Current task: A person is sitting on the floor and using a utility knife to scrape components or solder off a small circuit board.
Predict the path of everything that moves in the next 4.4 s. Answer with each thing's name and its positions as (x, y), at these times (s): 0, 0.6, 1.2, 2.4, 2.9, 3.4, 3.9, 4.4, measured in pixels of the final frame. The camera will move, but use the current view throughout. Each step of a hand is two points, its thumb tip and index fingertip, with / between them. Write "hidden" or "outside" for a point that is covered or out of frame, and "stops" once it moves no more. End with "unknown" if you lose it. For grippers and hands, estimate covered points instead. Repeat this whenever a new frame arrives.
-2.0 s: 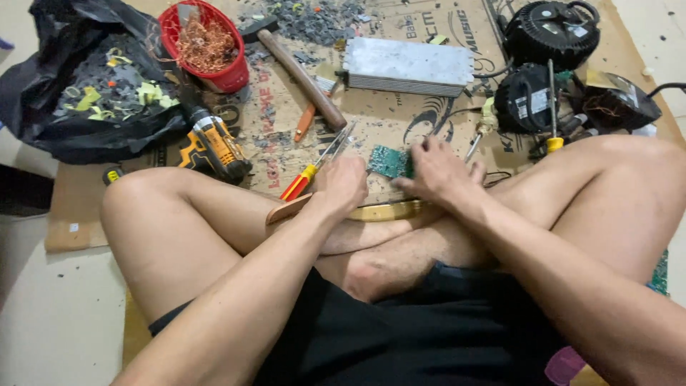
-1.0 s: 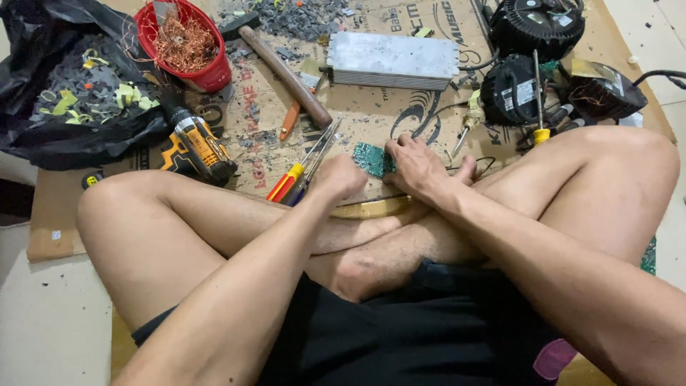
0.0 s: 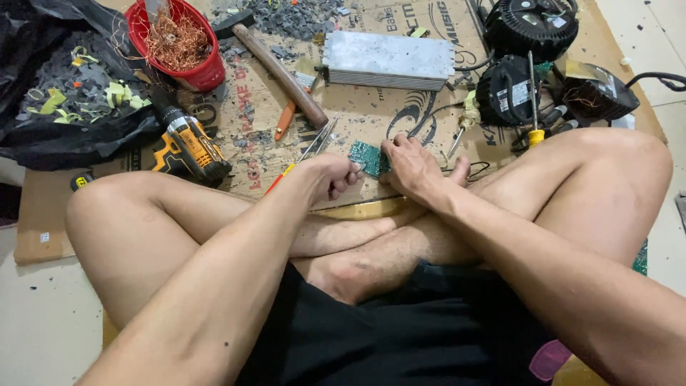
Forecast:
wooden-handled knife: (322, 195) (337, 209) (332, 198) (332, 198) (332, 198) (352, 204) (354, 228) (354, 228)
small green circuit board: (372, 160) (377, 157) (363, 159) (363, 164) (366, 162) (367, 162) (407, 177) hidden
left hand: (355, 164)/(359, 174) (351, 158)/(359, 165) (294, 180)/(286, 178) (299, 184)/(290, 179) (326, 177)/(319, 169) (356, 190)/(339, 180) (406, 168)/(392, 155) (433, 161)/(420, 149)
right hand: (387, 185)/(392, 156) (382, 169)/(390, 149) (369, 161)/(368, 157) (372, 162)/(368, 163) (378, 157)/(372, 156) (370, 154)/(371, 155) (549, 76)/(547, 76) (598, 207)/(599, 217)

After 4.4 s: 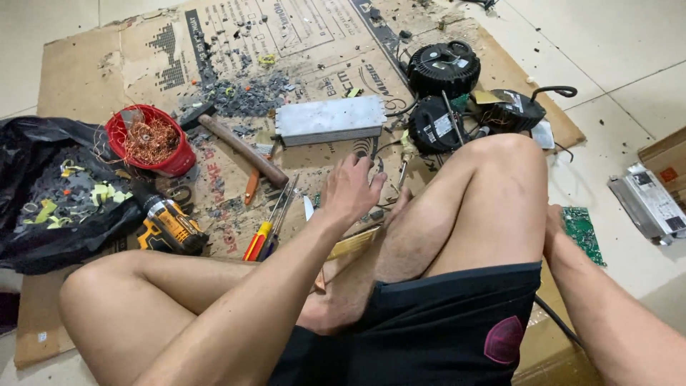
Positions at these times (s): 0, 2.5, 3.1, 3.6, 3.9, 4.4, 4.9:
red and black cutting pliers: hidden (520, 90) (308, 182) (289, 201) (298, 202) stops
left hand: (379, 177)/(368, 170) (371, 177)/(373, 176) (308, 203)/(299, 193) (289, 204)/(285, 201) (295, 207)/(287, 198) (300, 208)/(284, 194) (301, 211)/(289, 193)
right hand: (537, 202)/(541, 211) (527, 33)/(508, 45) (346, 166)/(349, 170) (351, 200)/(346, 203) (352, 200)/(347, 201) (349, 201)/(342, 200) (365, 198)/(360, 190)

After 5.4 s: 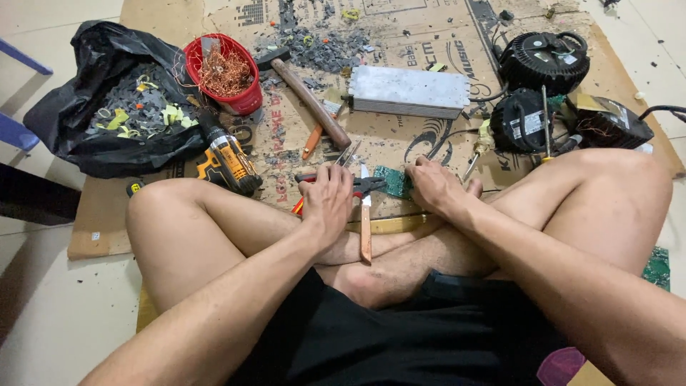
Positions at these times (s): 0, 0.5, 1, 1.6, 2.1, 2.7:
red and black cutting pliers: (346, 186) (346, 184) (348, 183) (348, 187) (348, 186) (360, 200)
left hand: (343, 188)/(339, 170) (345, 190)/(342, 167) (348, 195)/(347, 168) (342, 190)/(343, 172) (349, 190)/(344, 179) (369, 202)/(364, 202)
right hand: (420, 192)/(413, 179) (422, 192)/(414, 181) (422, 191)/(414, 181) (421, 189)/(415, 181) (411, 174)/(410, 167) (416, 187)/(410, 175)

